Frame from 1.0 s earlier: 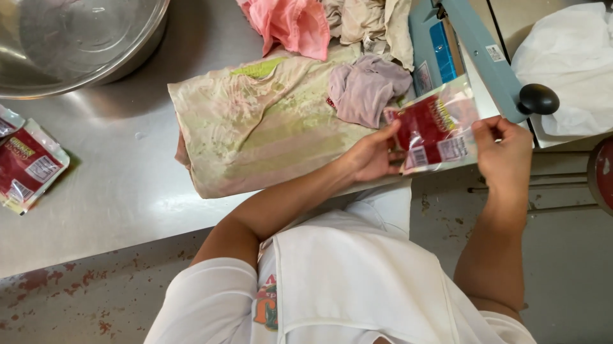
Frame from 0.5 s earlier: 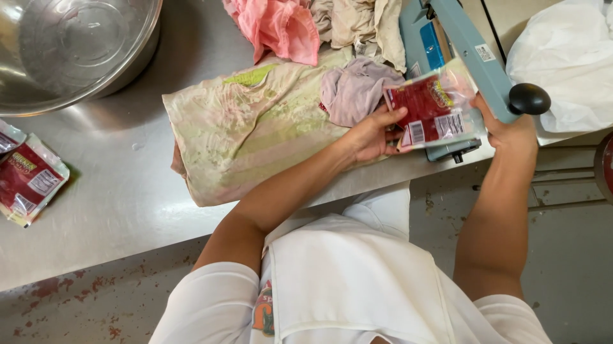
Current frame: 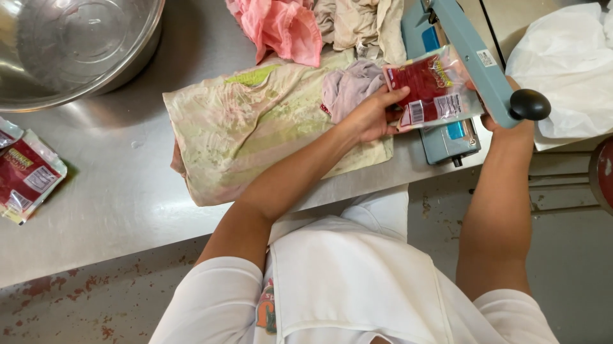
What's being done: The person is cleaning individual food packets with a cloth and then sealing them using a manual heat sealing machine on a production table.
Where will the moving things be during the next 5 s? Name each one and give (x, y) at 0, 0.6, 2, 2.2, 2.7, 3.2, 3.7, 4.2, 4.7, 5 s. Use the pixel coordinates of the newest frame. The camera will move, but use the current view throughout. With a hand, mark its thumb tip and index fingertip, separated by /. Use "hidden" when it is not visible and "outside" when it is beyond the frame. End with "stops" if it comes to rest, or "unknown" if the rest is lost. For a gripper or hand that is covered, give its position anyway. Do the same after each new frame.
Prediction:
red food packet: (431, 90) (429, 82) (416, 83) (417, 83) (417, 83) (417, 83) (418, 82) (346, 109) (292, 133) (289, 125)
lilac wiping cloth: (352, 88) (352, 88) (352, 88) (352, 88) (352, 88) (352, 88) (352, 88) (351, 84) (350, 81) (278, 124)
blue-grey heat sealer arm with black knob: (479, 59) (479, 59) (461, 73) (462, 73) (462, 73) (463, 74) (464, 68) (470, 56) (479, 60) (479, 60)
left hand: (408, 91)/(408, 88) (406, 88)/(406, 78) (403, 93)/(402, 79) (406, 96)/(401, 79) (405, 96)/(400, 78) (407, 94)/(401, 78) (406, 94)/(400, 74) (326, 122)/(333, 101) (261, 160)/(249, 160) (256, 161)/(251, 162)
right hand: (479, 75)/(471, 83) (456, 56)/(456, 59) (487, 122)/(488, 103) (487, 121)/(488, 104) (488, 119)/(484, 101) (490, 122)/(490, 103) (491, 117)/(486, 103) (494, 79)/(492, 60) (357, 81)/(356, 63) (271, 170)/(259, 149)

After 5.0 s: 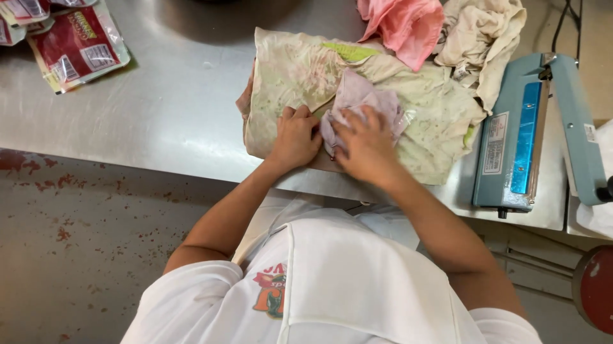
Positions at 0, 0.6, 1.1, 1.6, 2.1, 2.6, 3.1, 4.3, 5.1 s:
red food packet: (369, 115) (370, 124) (364, 126) (361, 126) (369, 126) (370, 121) stops
lilac wiping cloth: (362, 110) (369, 130) (400, 103) (375, 91) (407, 119) (433, 155) (433, 159) (416, 154) (414, 141)
left hand: (320, 135)/(314, 134) (321, 135)/(316, 137) (321, 137)/(315, 138) (320, 131)/(318, 134) (323, 134)/(318, 135) (386, 170)/(383, 153) (377, 161)/(370, 157) (367, 170)/(366, 169) (370, 168)/(366, 173)
right hand: (337, 150)/(333, 125) (341, 168)/(345, 145) (384, 119)/(393, 99) (353, 97)/(352, 79) (400, 141)/(401, 122) (417, 177)/(423, 162) (402, 168)/(408, 151) (394, 178)/(387, 179) (401, 149)/(393, 131)

